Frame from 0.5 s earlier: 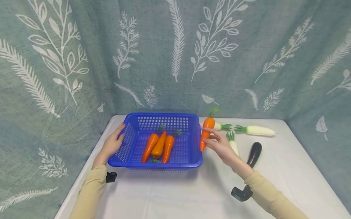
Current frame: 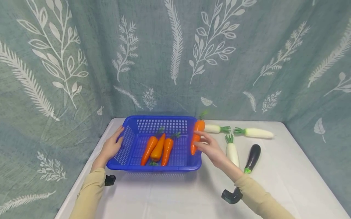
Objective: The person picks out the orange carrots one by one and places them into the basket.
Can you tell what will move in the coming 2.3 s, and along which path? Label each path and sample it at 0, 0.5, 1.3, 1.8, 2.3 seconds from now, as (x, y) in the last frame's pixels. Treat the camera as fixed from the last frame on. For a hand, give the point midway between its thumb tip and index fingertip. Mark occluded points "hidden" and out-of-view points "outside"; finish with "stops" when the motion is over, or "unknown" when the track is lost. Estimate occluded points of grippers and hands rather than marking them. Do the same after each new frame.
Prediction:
orange carrot with green leaves: (197, 135) (188, 137) (178, 144) (178, 148) (178, 150)
right hand: (187, 137) (178, 139) (167, 146) (167, 151) (166, 153)

